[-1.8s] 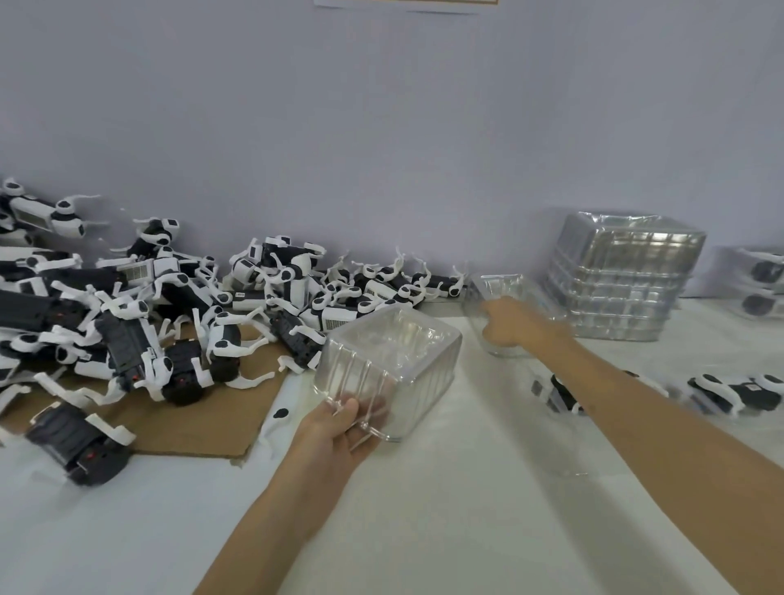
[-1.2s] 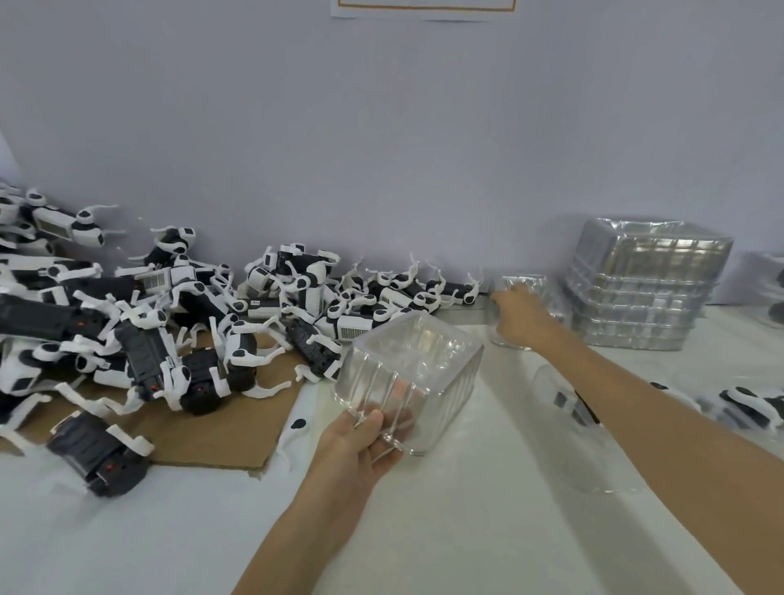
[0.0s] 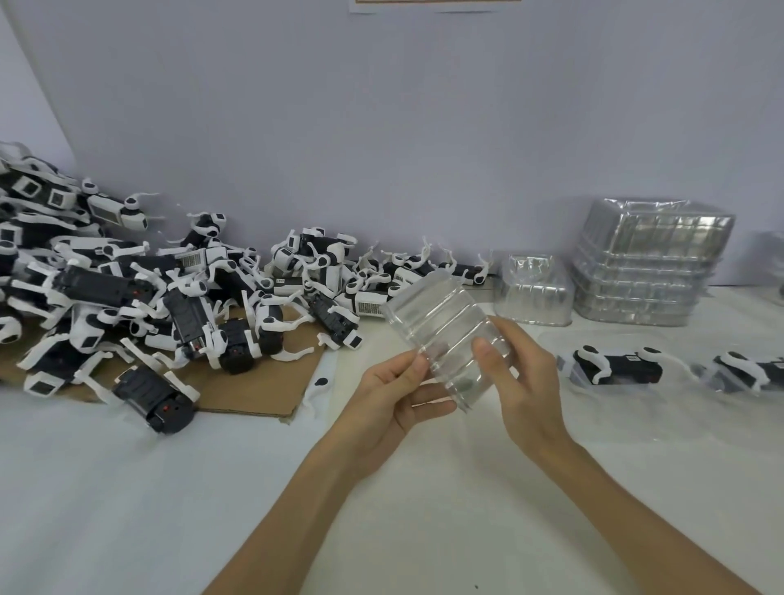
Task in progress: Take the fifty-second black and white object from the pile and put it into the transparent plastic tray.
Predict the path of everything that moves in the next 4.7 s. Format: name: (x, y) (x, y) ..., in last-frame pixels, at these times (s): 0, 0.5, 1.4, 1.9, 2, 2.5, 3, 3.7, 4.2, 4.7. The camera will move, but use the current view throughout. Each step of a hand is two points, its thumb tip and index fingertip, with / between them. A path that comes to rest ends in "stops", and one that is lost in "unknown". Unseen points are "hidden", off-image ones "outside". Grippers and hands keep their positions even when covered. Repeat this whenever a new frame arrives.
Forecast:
clear plastic tray (initially a nested bunch): (448, 337) (447, 336) (410, 335) (428, 338) (430, 338) (429, 341) (439, 341) (468, 356) (501, 336) (496, 338)
clear tray holding a robot dog: (620, 374) (620, 374) (635, 375) outside stops
left hand: (427, 354)/(453, 346) (430, 357)/(438, 361) (396, 369)/(404, 361) (411, 374)/(420, 364) (413, 376)/(423, 365) (423, 374)/(430, 372) (431, 378)/(441, 377) (452, 402)/(460, 400) (496, 379)/(520, 373) (488, 385)/(514, 389)
right hand: (476, 337)/(463, 330) (458, 351)/(468, 305) (504, 348)/(509, 330) (662, 365)/(651, 351) (643, 355)/(625, 345) (425, 407)/(443, 314) (439, 390)/(456, 310) (595, 294)/(613, 255) (489, 389)/(539, 294) (490, 395)/(534, 293)

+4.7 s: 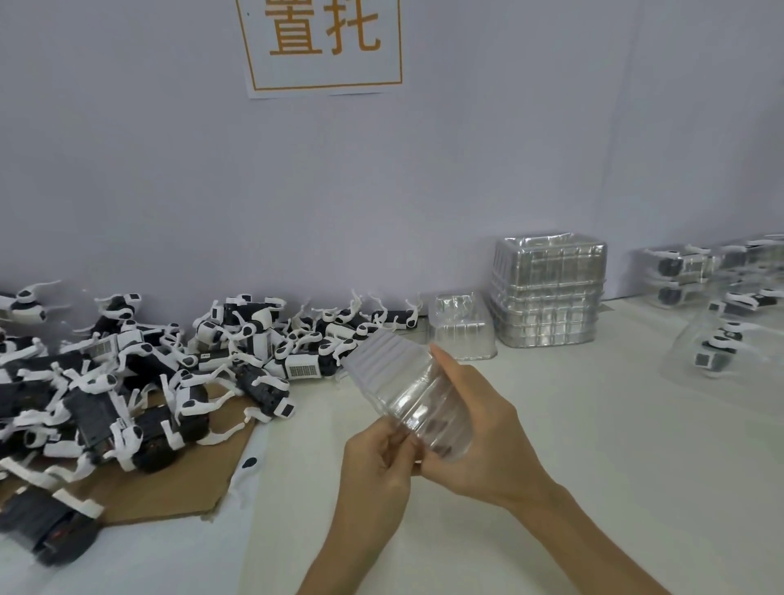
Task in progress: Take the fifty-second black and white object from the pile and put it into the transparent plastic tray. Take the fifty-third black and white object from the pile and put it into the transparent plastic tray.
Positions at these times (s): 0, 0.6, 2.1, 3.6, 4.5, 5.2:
clear plastic tray (initially a nested bunch): (408, 391) (414, 388) (397, 395) (390, 405) (390, 404) (398, 401)
nested clear plastic trays: hidden hidden hidden (456, 363) (454, 301) (432, 319)
left hand: (410, 439)/(428, 441) (410, 432)/(427, 425) (408, 427)/(423, 428) (377, 423)/(391, 416) (357, 420)/(373, 412) (388, 416)/(398, 401)
right hand: (409, 450)/(433, 345) (420, 440)/(440, 339) (412, 438)/(440, 344) (445, 393)/(487, 315) (476, 323)/(451, 295) (399, 412)/(404, 392)

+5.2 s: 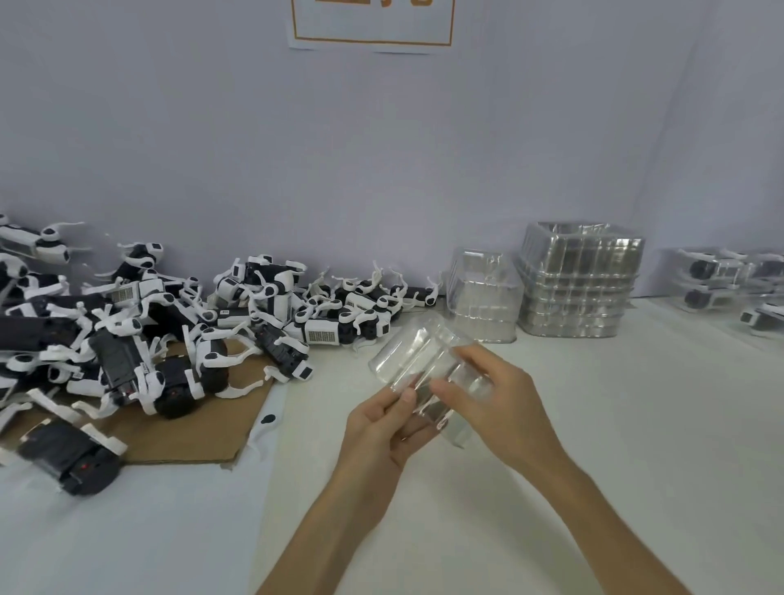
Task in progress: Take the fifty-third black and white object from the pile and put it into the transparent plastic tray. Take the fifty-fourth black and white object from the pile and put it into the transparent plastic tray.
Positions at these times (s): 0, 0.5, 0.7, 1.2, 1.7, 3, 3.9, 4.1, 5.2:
clear plastic tray (initially a nested bunch): (429, 372) (435, 371) (435, 370) (390, 359) (402, 364) (407, 365) (429, 356) (428, 356) (405, 362)
thin bunch of clear plastic trays: hidden hidden hidden (539, 313) (525, 237) (493, 266) stops
left hand: (418, 385)/(426, 372) (417, 377)/(436, 361) (424, 388)/(432, 377) (351, 362)/(360, 360) (365, 375)/(375, 366) (392, 384)/(396, 379) (419, 398)/(431, 392) (421, 402)/(428, 397) (422, 391)/(427, 393)
right hand: (430, 383)/(437, 363) (456, 360)/(448, 357) (450, 365)/(452, 355) (579, 305)/(565, 308) (519, 252)/(525, 237) (409, 387)/(406, 378) (423, 372)/(438, 352) (421, 375)/(435, 361) (416, 390)/(416, 385)

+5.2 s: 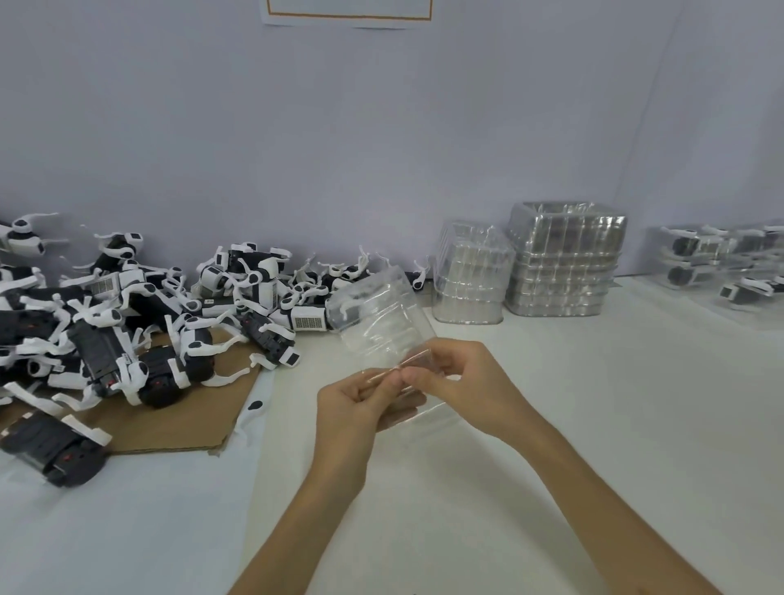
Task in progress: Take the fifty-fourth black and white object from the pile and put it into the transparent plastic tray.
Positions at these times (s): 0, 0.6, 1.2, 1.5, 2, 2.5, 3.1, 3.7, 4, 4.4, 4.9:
clear plastic tray (initially a nested bunch): (388, 343) (397, 330) (376, 339) (347, 346) (339, 350) (355, 351) (366, 349) (410, 396) (409, 388) (402, 425) (385, 430)
single clear plastic tray: hidden hidden (430, 328) (467, 274) (490, 277) (476, 227) stops
left hand: (405, 371)/(411, 373) (375, 354)/(401, 359) (332, 364)/(358, 365) (309, 381)/(311, 379) (304, 389)/(304, 389) (317, 387)/(319, 389) (334, 375)/(339, 378) (358, 383)/(367, 373) (334, 370)/(345, 361) (361, 386)/(352, 351) (328, 386)/(321, 358)
right hand: (400, 371)/(400, 366) (414, 344)/(418, 328) (445, 323)/(445, 309) (470, 316)/(474, 293) (476, 320)/(475, 291) (458, 177)/(475, 160) (401, 352)/(405, 321) (416, 391)/(400, 375) (418, 386)/(413, 376) (388, 366)/(393, 374) (361, 327)/(376, 300)

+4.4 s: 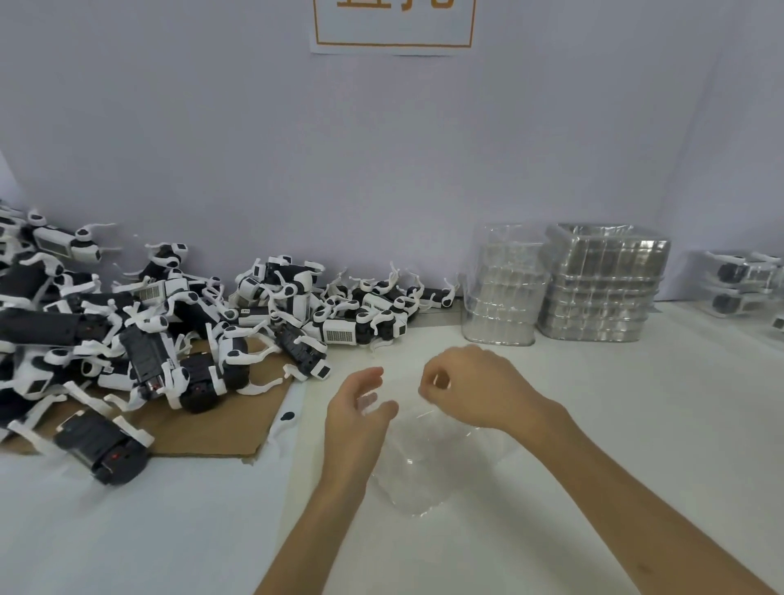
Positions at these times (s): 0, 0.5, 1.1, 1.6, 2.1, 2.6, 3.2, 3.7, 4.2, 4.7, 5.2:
clear plastic tray (initially a nested bunch): (439, 448) (421, 452) (421, 452) (421, 452) (421, 452) (434, 464) (433, 463) (434, 407) (429, 391) (424, 389) (441, 412)
black and white robot dog: (399, 303) (399, 303) (391, 312) (499, 316) (498, 340) (431, 412) (433, 433) (429, 396) (426, 382) (423, 380) (441, 400)
left hand: (393, 404)/(385, 368) (360, 402)/(354, 374) (365, 402)/(361, 376) (375, 407)/(375, 381) (368, 406)/(377, 380) (370, 402)/(385, 379) (385, 403)/(381, 395) (362, 367)/(360, 340) (414, 404)/(367, 343) (403, 409)/(351, 344) (410, 398)/(382, 378)
right hand: (421, 385)/(425, 394) (392, 343)/(406, 317) (392, 311)/(410, 308) (528, 280)/(525, 288) (489, 350)/(511, 313) (433, 417)/(421, 388) (428, 433)/(418, 407) (458, 366)/(454, 358) (461, 392)/(473, 341) (458, 389)/(474, 341) (467, 375)/(476, 372)

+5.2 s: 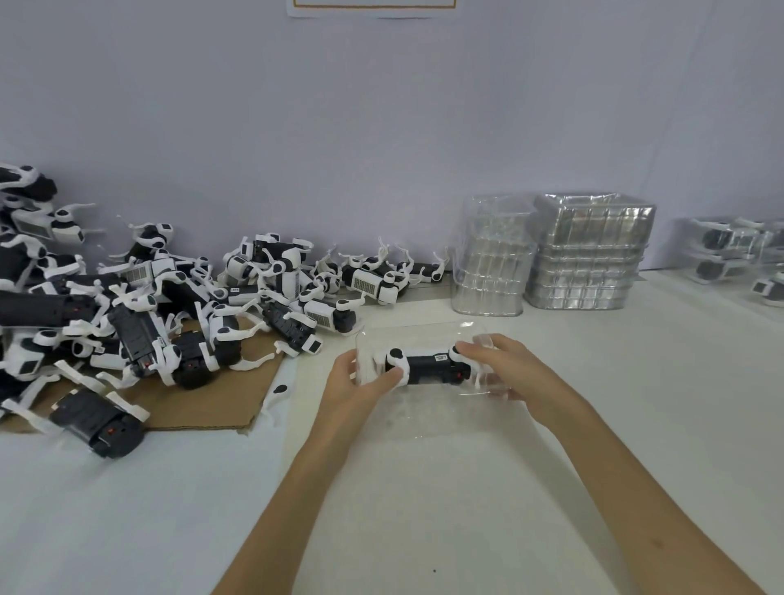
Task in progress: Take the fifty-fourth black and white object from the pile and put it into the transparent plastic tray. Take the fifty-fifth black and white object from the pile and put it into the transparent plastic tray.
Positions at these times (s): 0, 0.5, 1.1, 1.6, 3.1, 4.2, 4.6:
clear plastic tray (initially a nested bunch): (429, 378) (436, 393) (525, 387) (704, 346) stops
single clear plastic tray: (500, 220) (500, 220) (500, 220) (500, 220) (501, 214) (426, 313) (442, 341)
black and white robot dog: (429, 367) (435, 375) (513, 368) (715, 337) stops
left hand: (398, 366)/(371, 348) (385, 350)/(374, 344) (386, 350)/(419, 357) (332, 351)/(361, 349) (355, 371)/(378, 363) (399, 354)/(370, 315) (428, 365)/(392, 311)
right hand: (454, 343)/(464, 341) (462, 349)/(482, 325) (443, 346)/(436, 340) (453, 340)/(470, 318) (497, 212)/(489, 207) (457, 347)/(435, 325) (464, 355)/(459, 334)

